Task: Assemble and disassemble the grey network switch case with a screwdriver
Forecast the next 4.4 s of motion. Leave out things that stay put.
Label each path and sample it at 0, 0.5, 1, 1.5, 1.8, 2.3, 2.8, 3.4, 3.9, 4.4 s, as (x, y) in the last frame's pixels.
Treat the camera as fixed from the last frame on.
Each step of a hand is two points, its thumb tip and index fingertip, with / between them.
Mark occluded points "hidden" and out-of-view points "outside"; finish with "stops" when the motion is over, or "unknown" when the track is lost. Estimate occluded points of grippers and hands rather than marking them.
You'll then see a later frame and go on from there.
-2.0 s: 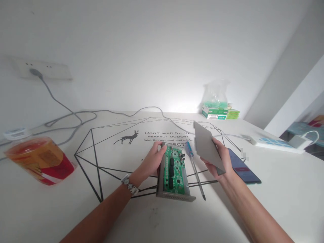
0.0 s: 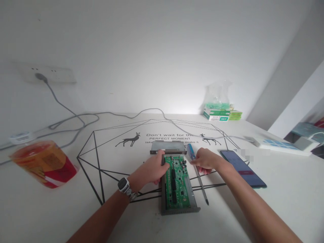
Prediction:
blue-handled screwdriver: (196, 169) (187, 145) (171, 129) (170, 132) stops
left hand: (168, 165)/(166, 157) (168, 152)/(167, 153) (168, 148)/(172, 150) (169, 152)/(170, 156) (168, 152)/(170, 156) (168, 152)/(166, 158) (168, 152)/(168, 156) (168, 152)/(168, 156) (169, 151)/(168, 156) (169, 149)/(172, 153)
right hand: (190, 166)/(197, 167) (183, 144)/(188, 145) (168, 135)/(167, 131) (168, 134)/(168, 136) (167, 136)/(167, 136) (164, 136)/(170, 133) (165, 131)/(174, 134) (164, 134)/(171, 134) stops

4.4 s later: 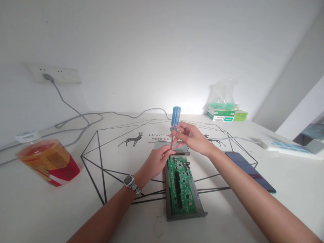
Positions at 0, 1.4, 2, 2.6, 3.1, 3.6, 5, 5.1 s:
right hand: (169, 132)/(173, 133) (168, 132)/(176, 136) (171, 131)/(174, 135) (170, 131)/(176, 135) (168, 131)/(176, 135) (170, 131)/(177, 137) (170, 137)/(168, 141) (169, 137)/(168, 139)

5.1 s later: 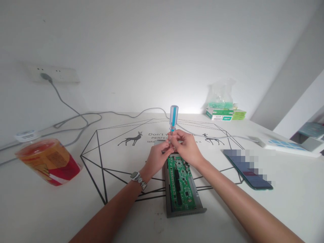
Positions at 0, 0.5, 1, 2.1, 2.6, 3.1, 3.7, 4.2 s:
right hand: (169, 136)/(168, 138) (170, 136)/(173, 139) (172, 136)/(169, 139) (167, 139)/(167, 143) (171, 137)/(172, 140) (169, 134)/(176, 139) (168, 132)/(169, 139) (169, 135)/(171, 138)

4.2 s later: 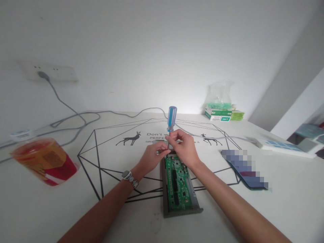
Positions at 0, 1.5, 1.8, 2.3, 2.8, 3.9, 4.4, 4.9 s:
blue-handled screwdriver: (170, 131) (170, 131) (170, 131) (177, 130) (195, 142) (199, 144) stops
tiny screw: hidden hidden hidden hidden hidden (172, 154) (171, 153) (164, 156)
left hand: (170, 150)/(168, 152) (169, 151)/(168, 152) (168, 151)/(168, 153) (168, 150)/(167, 150) (167, 157)/(164, 160) (170, 155)/(170, 156) (169, 153)/(170, 155) (162, 146)/(161, 149)
right hand: (166, 136)/(168, 139) (168, 140)/(168, 142) (169, 140)/(166, 138) (171, 138)/(172, 143) (180, 148)/(189, 145) (185, 145)/(192, 144) (186, 146)/(192, 145) (189, 144)/(192, 144)

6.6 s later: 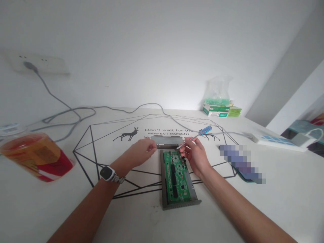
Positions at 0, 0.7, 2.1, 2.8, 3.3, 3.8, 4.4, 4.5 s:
blue-handled screwdriver: (195, 137) (196, 129) (180, 125) stops
left hand: (155, 149)/(155, 152) (170, 155)/(170, 152) (173, 148)/(176, 151) (176, 147)/(176, 152) (176, 148)/(177, 152) (177, 147)/(178, 152) (175, 147)/(177, 148) (175, 146)/(178, 148)
right hand: (183, 137)/(189, 140) (183, 136)/(187, 134) (175, 138)/(171, 137) (178, 125)/(181, 126) (174, 125)/(179, 125) (176, 125)/(179, 125) (175, 125)/(180, 127) (174, 125)/(177, 127)

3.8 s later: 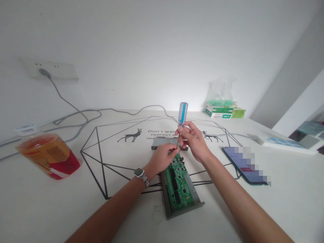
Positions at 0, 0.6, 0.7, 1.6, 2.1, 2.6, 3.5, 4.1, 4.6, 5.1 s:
left hand: (179, 148)/(180, 153) (177, 148)/(180, 150) (177, 147)/(180, 149) (177, 145)/(181, 149) (179, 145)/(181, 146) (181, 145)/(182, 149) (180, 146)/(181, 146) (181, 147)/(181, 147) (180, 147)/(181, 148) (183, 147)/(182, 150)
right hand: (178, 127)/(181, 126) (176, 126)/(182, 128) (176, 127)/(179, 128) (177, 127)/(177, 127) (178, 131)/(177, 135) (175, 133)/(177, 136) (177, 133)/(176, 138) (177, 133)/(181, 137) (178, 133)/(175, 138) (175, 131)/(179, 135)

